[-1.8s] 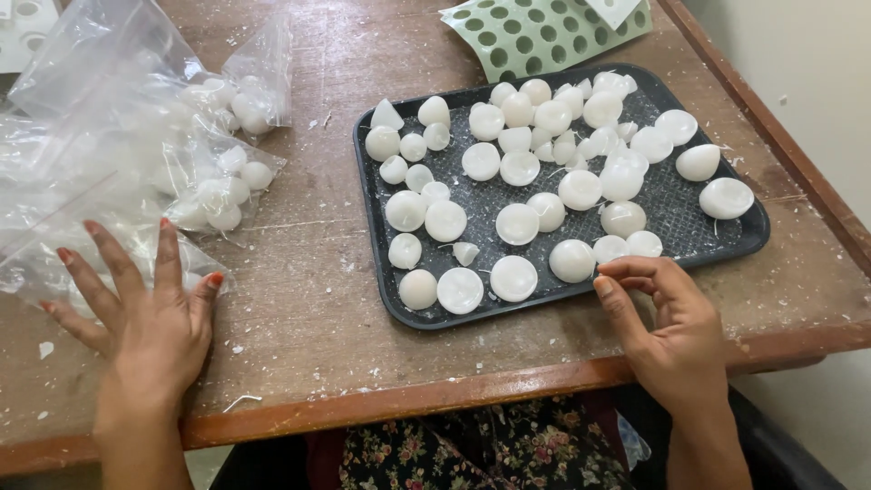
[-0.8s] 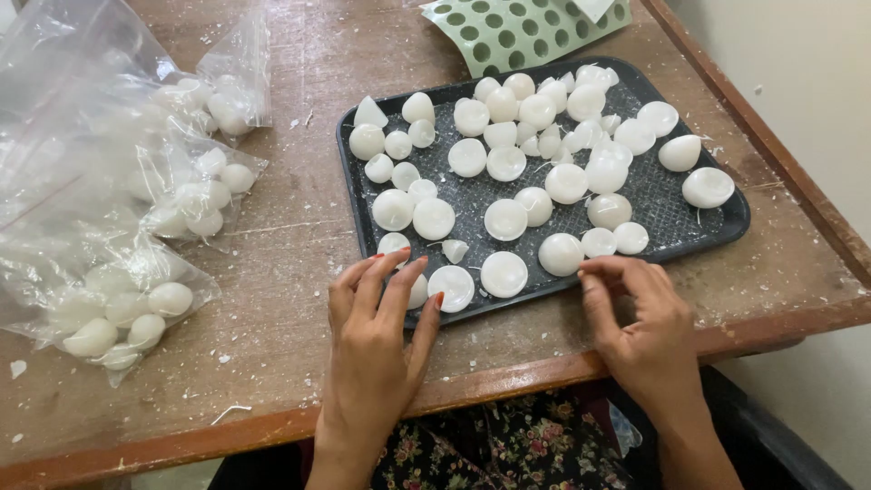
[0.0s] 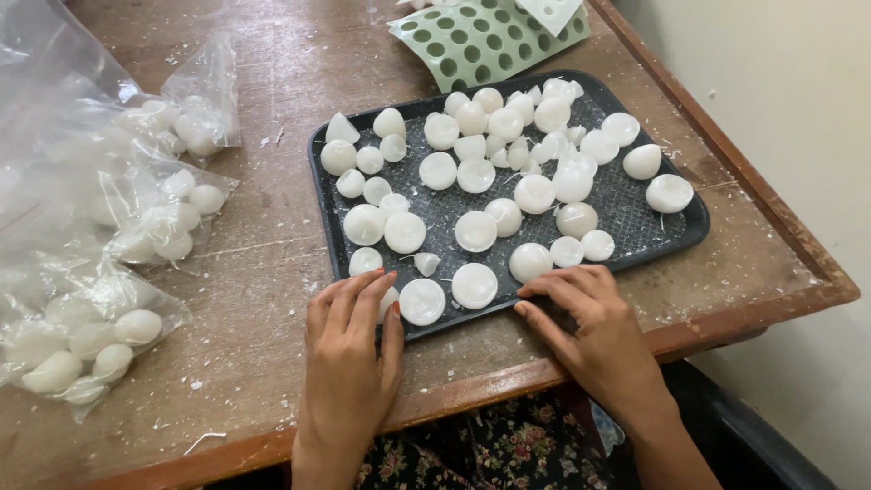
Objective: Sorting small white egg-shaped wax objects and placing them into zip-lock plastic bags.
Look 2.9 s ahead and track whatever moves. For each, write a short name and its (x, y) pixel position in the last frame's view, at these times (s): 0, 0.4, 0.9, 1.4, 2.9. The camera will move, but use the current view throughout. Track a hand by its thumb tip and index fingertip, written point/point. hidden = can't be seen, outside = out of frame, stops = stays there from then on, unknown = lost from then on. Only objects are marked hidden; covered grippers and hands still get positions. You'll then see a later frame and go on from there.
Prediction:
right hand: (525, 311)/(528, 290) (519, 324)/(522, 303) (516, 336)/(528, 316) (581, 311)/(582, 285) (764, 379)/(774, 352)

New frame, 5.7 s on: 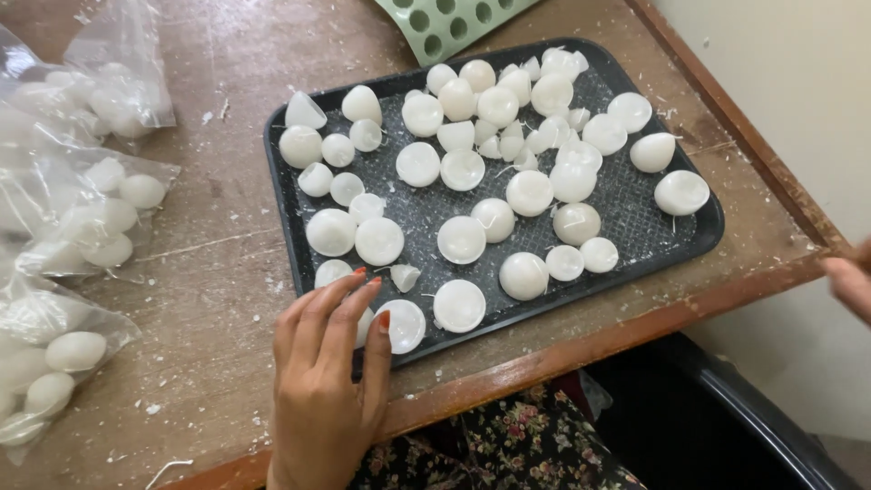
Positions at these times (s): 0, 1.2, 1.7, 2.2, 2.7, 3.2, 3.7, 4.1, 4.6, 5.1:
clear zip-lock bag with red seal: hidden hidden hidden (817, 341) (521, 346) (318, 283) (338, 361) (362, 330) (314, 333) (313, 321)
left hand: (384, 322)/(371, 286) (437, 317)/(439, 288) (442, 322)/(445, 294) (483, 344)/(468, 298) (440, 338)/(460, 281) (101, 306)/(103, 255) (39, 333)/(33, 282) (174, 236)/(208, 241) (115, 237)/(115, 235) (146, 274)/(85, 263)

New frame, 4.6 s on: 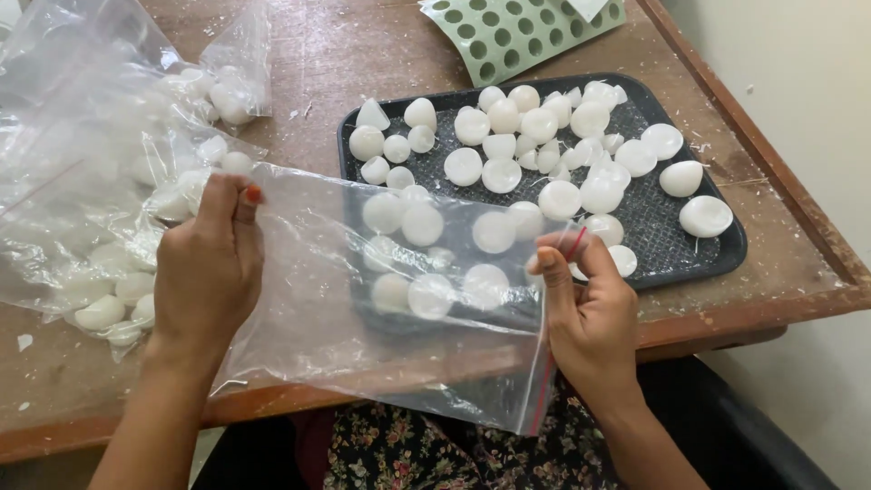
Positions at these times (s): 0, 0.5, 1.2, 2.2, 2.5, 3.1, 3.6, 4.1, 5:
clear zip-lock bag with red seal: (388, 293) (383, 288) (339, 295) (334, 278) (314, 285) (320, 282) (313, 272) (354, 277) (315, 245)
three white egg-shaped wax pieces: (519, 234) (519, 234) (519, 234) (519, 234) (519, 234) (511, 240) (540, 212) (352, 251) (284, 310)
left hand: (251, 191)/(248, 192) (279, 216)/(236, 203) (371, 330)/(367, 306) (329, 339)/(360, 264) (328, 351)/(368, 269) (343, 347)/(377, 250) (355, 333)/(378, 234) (324, 256)/(302, 136) (261, 275)/(250, 143)
right hand: (547, 254)/(541, 247) (486, 313)/(496, 278) (448, 331)/(454, 312) (533, 272)/(535, 232) (503, 271)/(483, 200) (499, 254)/(470, 203) (520, 221)/(502, 167) (323, 203)/(321, 146) (403, 255)/(366, 206)

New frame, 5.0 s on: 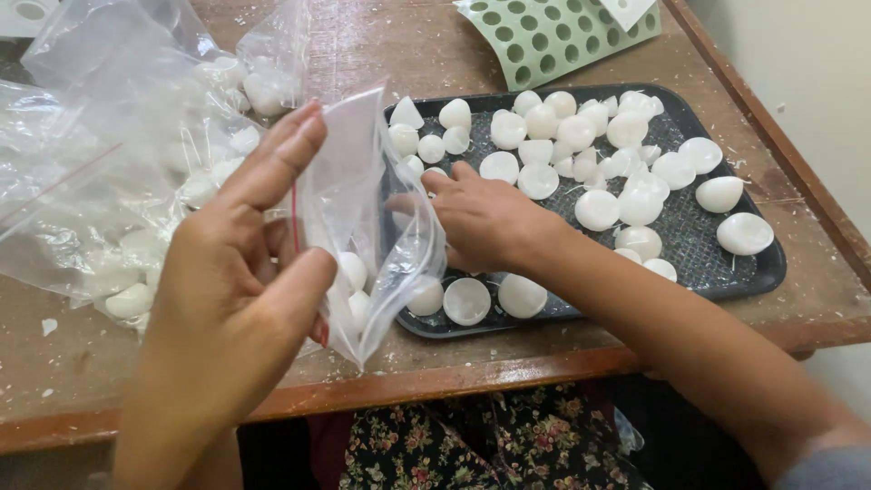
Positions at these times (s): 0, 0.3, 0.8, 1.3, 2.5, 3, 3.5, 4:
clear zip-lock bag with red seal: (365, 231) (380, 234) (380, 234) (383, 251) (493, 354) (498, 347) (536, 357) (524, 373)
two white egg-shaped wax pieces: (429, 225) (466, 184) (363, 206) hidden hidden hidden hidden hidden
left hand: (311, 259)/(308, 125) (341, 269)/(341, 128) (362, 247)/(357, 116) (436, 359)/(404, 316) (388, 308)/(386, 244) (389, 304)/(377, 286) (529, 331)/(517, 326) (525, 336)/(517, 327)
right hand: (430, 250)/(395, 199) (460, 224)/(437, 157) (401, 212)/(393, 153) (462, 163)/(429, 151) (625, 292)/(634, 250) (612, 292)/(648, 263) (578, 321)/(603, 280) (558, 336)/(569, 282)

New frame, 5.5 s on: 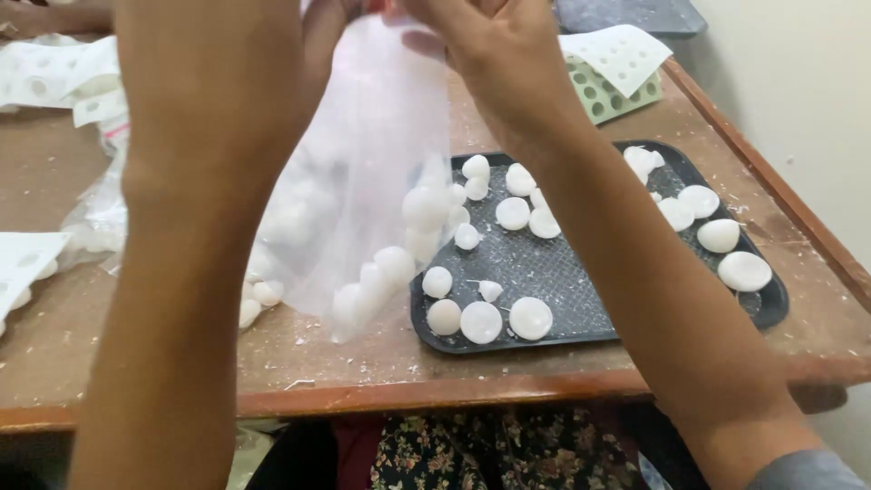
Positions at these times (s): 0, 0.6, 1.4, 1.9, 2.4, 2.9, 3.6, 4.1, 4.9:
clear zip-lock bag with red seal: (374, 177) (357, 219) (379, 231) (385, 231) (382, 233) (383, 229) (395, 226) (398, 228) (375, 235)
left hand: (325, 2)/outside (386, 135)/(352, 132) (399, 159)/(385, 153) (400, 186)/(384, 174) (388, 176)/(379, 172) (396, 184)/(385, 176) (391, 182)/(380, 178) (387, 187)/(379, 183) (362, 221)/(344, 212)
right hand: outside (396, 146)/(392, 137) (424, 159)/(424, 156) (432, 169)/(433, 163) (429, 176)/(429, 171) (423, 180)/(423, 169) (417, 181)/(418, 164) (418, 188)/(418, 172) (408, 198)/(409, 183)

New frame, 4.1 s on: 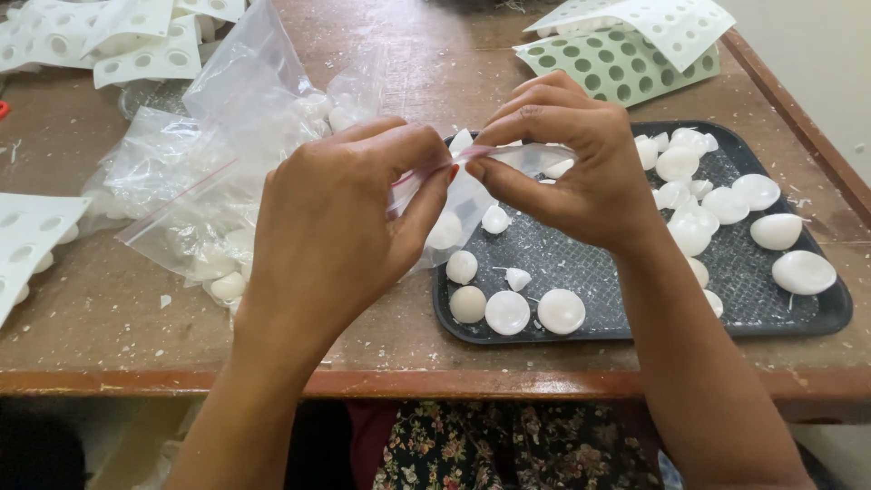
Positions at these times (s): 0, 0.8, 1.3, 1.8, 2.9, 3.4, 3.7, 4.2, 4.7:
clear zip-lock bag with red seal: (452, 218) (427, 225) (428, 228) (420, 238) (419, 239) (396, 246) (408, 247) (402, 251) (399, 247)
left hand: (446, 171)/(436, 166) (416, 210)/(394, 197) (418, 199)/(403, 192) (380, 235)/(376, 205) (403, 228)/(397, 204) (406, 239)/(398, 205) (390, 246)/(387, 213) (376, 250)/(369, 220) (361, 258)/(365, 218)
right hand: (475, 171)/(478, 152) (465, 183)/(467, 166) (451, 187)/(452, 170) (446, 205)/(442, 181) (441, 206)/(442, 192) (436, 214)/(438, 200) (429, 221)/(433, 207) (427, 220)/(430, 212) (429, 214)/(430, 204)

